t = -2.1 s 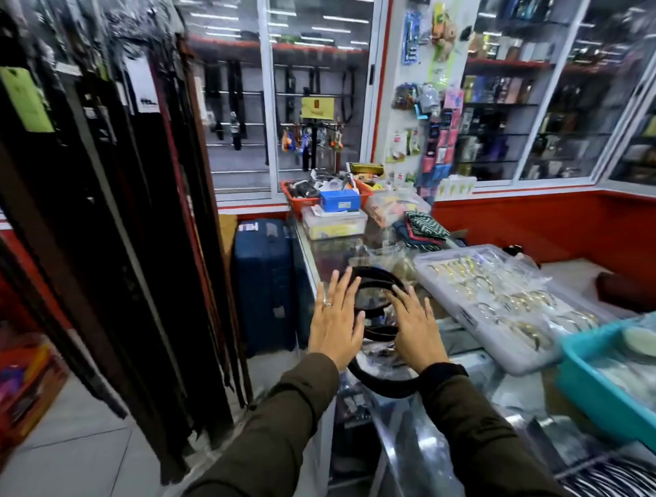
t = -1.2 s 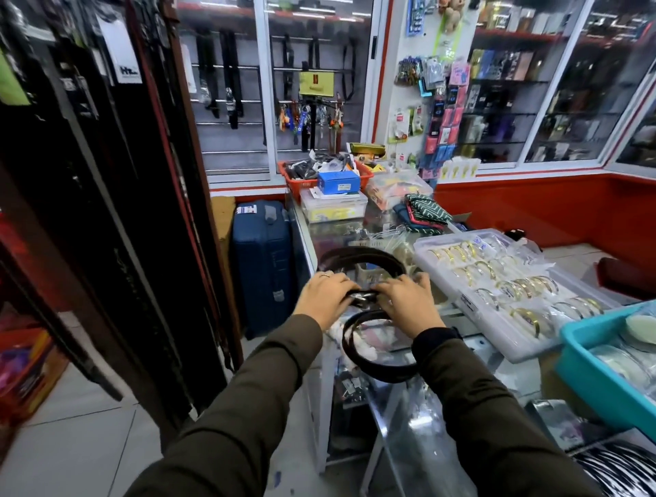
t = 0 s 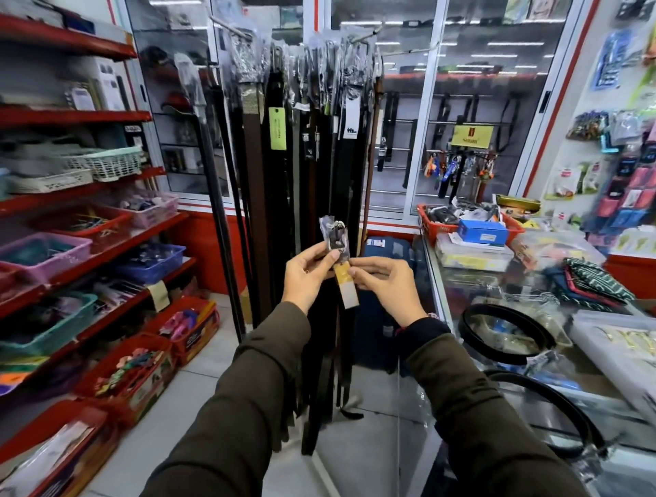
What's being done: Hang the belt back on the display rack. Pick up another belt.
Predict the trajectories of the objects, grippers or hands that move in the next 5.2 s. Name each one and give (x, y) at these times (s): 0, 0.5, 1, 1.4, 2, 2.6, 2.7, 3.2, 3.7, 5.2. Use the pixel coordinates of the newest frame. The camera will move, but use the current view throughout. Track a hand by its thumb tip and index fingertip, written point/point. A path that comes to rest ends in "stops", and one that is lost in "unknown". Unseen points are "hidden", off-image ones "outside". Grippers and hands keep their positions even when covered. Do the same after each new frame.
dark brown belt with yellow tag: (336, 328) (273, 269) (246, 195) (241, 189) (260, 216) stops
black belt with yellow barcode tag: (538, 412) (538, 412) (538, 412) (538, 412) (538, 412) (538, 412) (538, 412) (526, 412) (536, 413) (332, 339)
left hand: (335, 256)/(332, 246) (255, 156)/(253, 144) (209, 38)/(207, 41) (204, 38)/(208, 42) (229, 91)/(223, 71) (334, 269)/(338, 242) (358, 295)/(362, 269) (525, 429)/(515, 394) (551, 465)/(553, 443) (314, 229)/(311, 224)
right hand: (352, 270)/(352, 263) (269, 173)/(273, 163) (224, 57)/(232, 54) (222, 54)/(225, 56) (266, 113)/(262, 91) (361, 273)/(361, 239) (388, 299)/(387, 267) (584, 454)/(557, 411) (589, 469)/(566, 456) (325, 235)/(325, 220)

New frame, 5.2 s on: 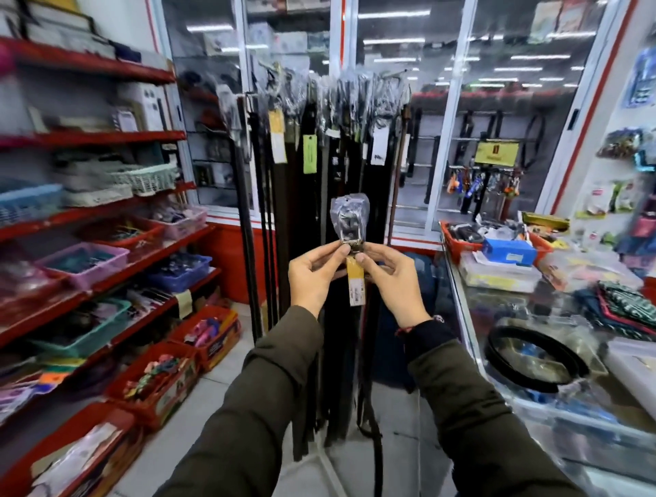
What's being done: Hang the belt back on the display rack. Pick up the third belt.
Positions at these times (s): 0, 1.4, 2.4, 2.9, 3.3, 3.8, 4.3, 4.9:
black belt with yellow barcode tag: (361, 359) (267, 231) (280, 239) stops
black belt with wrapped silver buckle: (535, 358) (535, 358) (535, 358) (535, 358) (532, 358) (498, 348) (442, 342) (404, 322)
left hand: (346, 253)/(342, 247) (257, 92)/(259, 97) (425, 304)/(426, 277) (539, 367)/(533, 343) (557, 398)/(534, 379) (474, 355)/(477, 349) (433, 309)/(428, 304) (409, 220)/(399, 215)
right hand: (356, 258)/(358, 245) (270, 104)/(273, 105) (451, 310)/(461, 280) (584, 386)/(580, 351) (584, 389)/(568, 380) (512, 376)/(511, 371) (444, 314)/(450, 313) (419, 231)/(424, 215)

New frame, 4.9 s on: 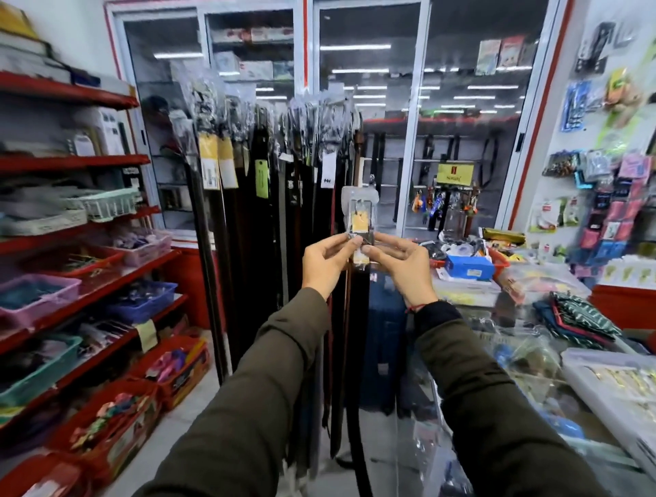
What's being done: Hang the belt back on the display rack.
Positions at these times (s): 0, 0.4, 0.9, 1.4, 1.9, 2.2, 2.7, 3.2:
black belt with wrapped silver buckle: (356, 348) (378, 266) (349, 239) (339, 235) stops
left hand: (358, 243)/(349, 238) (347, 148)/(344, 147) (348, 131)/(345, 135) (337, 139)/(334, 93) (327, 147)/(322, 105) (282, 140)/(268, 95) (204, 145)/(190, 103) (225, 154)/(201, 111)
right hand: (366, 254)/(370, 238) (363, 160)/(369, 145) (361, 143)/(365, 130) (358, 145)/(374, 107) (343, 148)/(348, 114) (317, 147)/(322, 118) (221, 148)/(221, 108) (246, 153)/(250, 108)

